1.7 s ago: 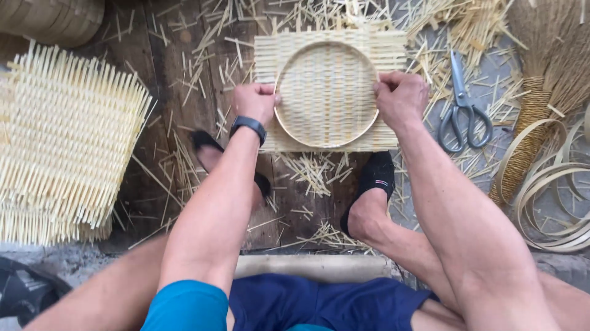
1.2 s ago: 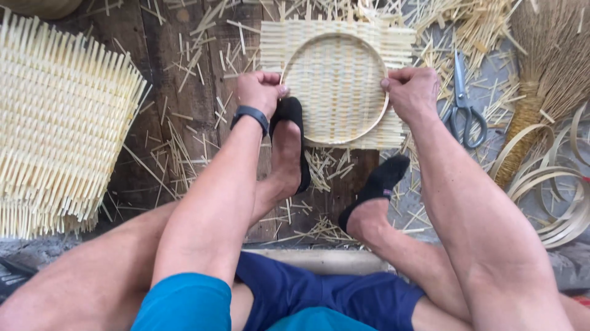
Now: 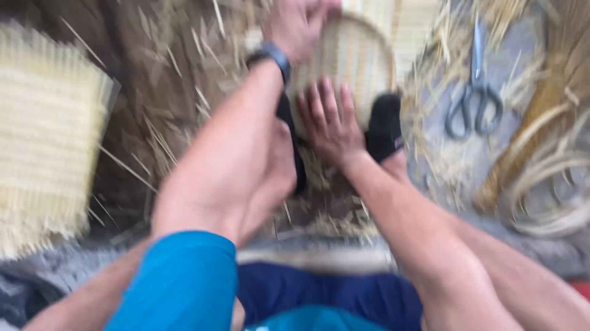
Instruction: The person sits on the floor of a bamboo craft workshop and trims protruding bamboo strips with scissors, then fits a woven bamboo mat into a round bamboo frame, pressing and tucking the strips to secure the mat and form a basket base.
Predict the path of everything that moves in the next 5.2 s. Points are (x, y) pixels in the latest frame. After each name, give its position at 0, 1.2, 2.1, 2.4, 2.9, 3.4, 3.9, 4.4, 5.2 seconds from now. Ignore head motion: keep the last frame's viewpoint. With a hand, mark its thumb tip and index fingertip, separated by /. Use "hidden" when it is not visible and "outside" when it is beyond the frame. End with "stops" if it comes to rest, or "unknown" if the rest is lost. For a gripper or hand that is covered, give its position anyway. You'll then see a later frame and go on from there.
large metal scissors: (477, 79) (477, 79) (445, 168) (449, 133) (411, 106) (424, 90) (413, 86) (425, 85) (409, 89)
round wooden mold: hidden (355, 90) (368, 122) (347, 102) (359, 117) (357, 101) (356, 114) stops
woven bamboo mat: (343, 74) (361, 100) (369, 130) (350, 105) (362, 121) (355, 109) (350, 114) (349, 107) (346, 107)
round bamboo hoop: (339, 77) hidden (367, 124) (347, 102) (359, 117) (357, 101) (356, 114) stops
left hand: (329, 9)/(328, 17) (340, 136)/(350, 128) (386, 155)/(383, 114) (346, 149)/(367, 110) (358, 135)/(371, 80) (342, 125)/(380, 80) (347, 131)/(377, 93) (367, 135)/(373, 105) (353, 148)/(368, 125)
right hand: (310, 133)/(305, 103) (497, 126)/(496, 128) (423, 175)/(433, 176) (421, 148)/(432, 159) (419, 121)/(433, 110) (423, 104)/(437, 100) (404, 105)/(429, 99) (409, 111)/(442, 98) (424, 103)/(432, 104)

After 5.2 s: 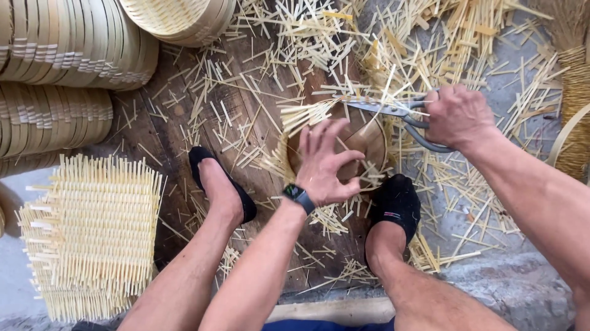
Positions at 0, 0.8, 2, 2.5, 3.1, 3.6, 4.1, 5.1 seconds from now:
large metal scissors: (401, 109) (394, 120) (396, 118) (398, 113) (396, 114) (386, 115) (440, 81) (453, 95)
round wooden mold: (339, 150) (330, 147) (345, 154) (335, 150) (331, 150) (331, 154) (333, 155) (354, 159)
round bamboo hoop: (339, 150) (330, 147) (345, 154) (335, 150) (331, 150) (331, 154) (333, 155) (354, 159)
left hand: (350, 184)/(355, 161) (350, 163)/(295, 125) (347, 175)/(345, 127) (330, 178)/(351, 138) (353, 179)/(355, 159) (353, 184)/(351, 172) (329, 133)/(316, 120) (311, 153)/(308, 151)
right hand: (432, 114)/(445, 112) (417, 129)/(434, 126) (410, 128)/(434, 114) (426, 114)/(442, 112) (416, 118)/(441, 115) (402, 130)/(432, 115) (434, 118)/(465, 108) (398, 162)/(400, 162)

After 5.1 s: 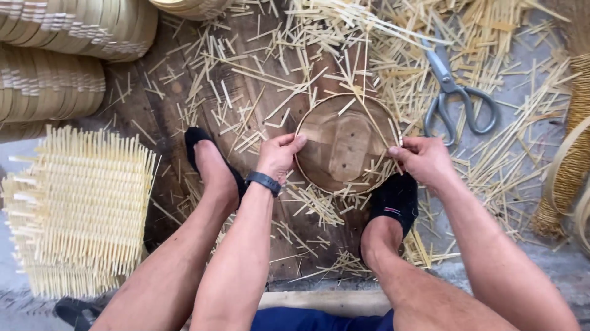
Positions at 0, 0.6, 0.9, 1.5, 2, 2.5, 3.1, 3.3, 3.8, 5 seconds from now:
round wooden mold: (347, 143) (334, 134) (332, 135) (383, 160) (430, 157) (433, 177) (389, 164) (343, 152) (336, 154) (328, 129)
woven bamboo mat: hidden hidden hidden (315, 132) (293, 126) outside outside outside outside hidden
round bamboo hoop: (347, 143) (334, 135) (330, 134) (315, 132) (293, 126) outside outside outside outside hidden
woven bamboo mat: (85, 195) (85, 195) (85, 195) (85, 195) (85, 195) (85, 195) (85, 195) (85, 195) (85, 195) (58, 226)
left hand: (301, 136)/(298, 134) (314, 166)/(318, 163) (303, 170)/(299, 165) (264, 110)/(277, 112) (342, 154)/(338, 136) (182, 14)/(194, 4) (280, 89)/(285, 88) (299, 137)/(301, 128) (192, 10)/outside (144, 219)/(113, 198)
right hand: (390, 149)/(391, 149) (376, 153)/(373, 155) (371, 157)/(399, 133) (422, 159)/(417, 155) (476, 160)/(447, 146) (474, 177)/(452, 167) (436, 157)/(406, 145) (393, 121)/(367, 117) (378, 166)/(371, 170) (376, 155)/(373, 157)

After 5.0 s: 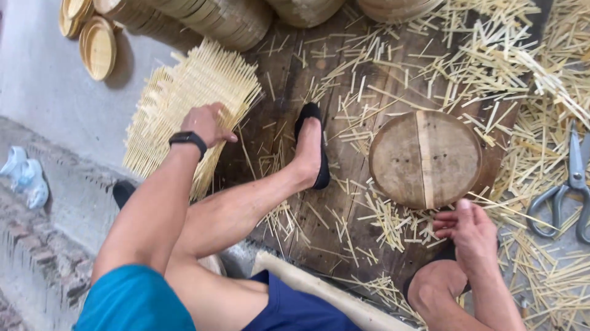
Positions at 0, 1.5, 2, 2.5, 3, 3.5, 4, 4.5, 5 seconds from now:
woven bamboo mat: (205, 103) (433, 160) (438, 154) stops
round bamboo hoop: hidden hidden hidden outside outside (477, 162) (432, 149) stops
left hand: (237, 142)/(221, 113) (375, 160)/(360, 128) (380, 148)/(379, 133) (383, 115)/(365, 86) (456, 123)/(478, 141) (406, 107)/(395, 129) (387, 128)/(386, 120) (385, 136)/(384, 128) (389, 136)/(385, 128)
right hand: (461, 202)/(451, 204) (466, 190)/(469, 181) outside outside outside outside/(585, 198) (498, 167)/(505, 154) (493, 162)/(498, 155) (494, 160)/(502, 157)

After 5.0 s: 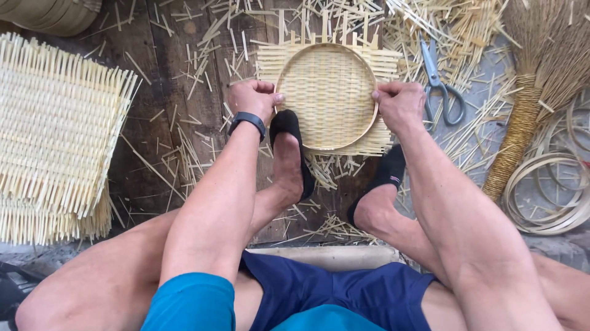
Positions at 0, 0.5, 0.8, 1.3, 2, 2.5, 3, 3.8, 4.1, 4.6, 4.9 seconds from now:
round wooden mold: hidden hidden hidden hidden hidden hidden (326, 99) (334, 121) (333, 112) (333, 110) (321, 104)
woven bamboo mat: (327, 96) (327, 96) (324, 94) (346, 81) (323, 109) (344, 91) (336, 99) (339, 121) (338, 112) (337, 108) (327, 103)
round bamboo hoop: (326, 97) (326, 97) (322, 96) (340, 82) (339, 92) (339, 101) (326, 99) (334, 121) (333, 112) (333, 110) (321, 104)
left hand: (281, 96)/(274, 89) (279, 97)/(274, 93) (325, 56)/(322, 38) (322, 57)/(310, 64) (315, 55)/(315, 63) (331, 111)/(318, 88) (326, 149)/(338, 84) (346, 105)/(322, 62) (344, 112)/(330, 59) (351, 123)/(336, 73) (330, 121)/(340, 79)
right hand: (375, 91)/(380, 86) (373, 99)/(382, 88) (288, 160)/(295, 112) (300, 143)/(295, 111) (345, 56)/(340, 59) (491, 109)/(491, 109) (413, 121)/(434, 104) (360, 139)/(380, 126) (357, 134)/(374, 128) (384, 115)/(390, 110) (413, 111)/(409, 110)

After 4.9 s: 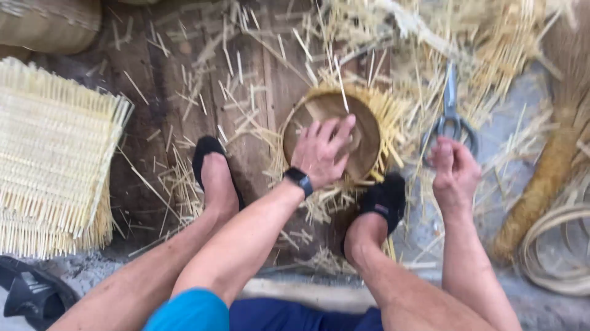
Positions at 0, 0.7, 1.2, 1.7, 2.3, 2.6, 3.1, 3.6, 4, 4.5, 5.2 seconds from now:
large metal scissors: (450, 114) (461, 106) (453, 154) (412, 126) (410, 118) (419, 120) (404, 114) (401, 116) (400, 114) (407, 120) (397, 112)
round wooden mold: (332, 138) (331, 143) (336, 136) (337, 137) (348, 144) (343, 138) (349, 143) (343, 144) (349, 144) (342, 145) (342, 146)
round bamboo hoop: (332, 138) (331, 143) (336, 136) (337, 137) (348, 144) (343, 138) (349, 143) (343, 144) (349, 144) (342, 145) (342, 146)
left hand: (343, 154)/(351, 114) (364, 173)/(334, 83) (345, 175)/(351, 117) (340, 158)/(325, 111) (336, 164)/(354, 114) (359, 161)/(350, 118) (368, 170)/(359, 129) (345, 185)/(359, 152) (356, 167)/(348, 109) (336, 171)/(365, 122) (327, 164)/(365, 128)
right hand: (444, 144)/(442, 139) (449, 151)/(473, 131) (432, 171)/(461, 156) (427, 134)/(440, 141) (416, 125)/(441, 120) (423, 124)/(449, 128) (406, 125)/(436, 111) (419, 121)/(436, 121) (423, 123)/(436, 124) (431, 124)/(443, 128) (411, 120)/(430, 112)

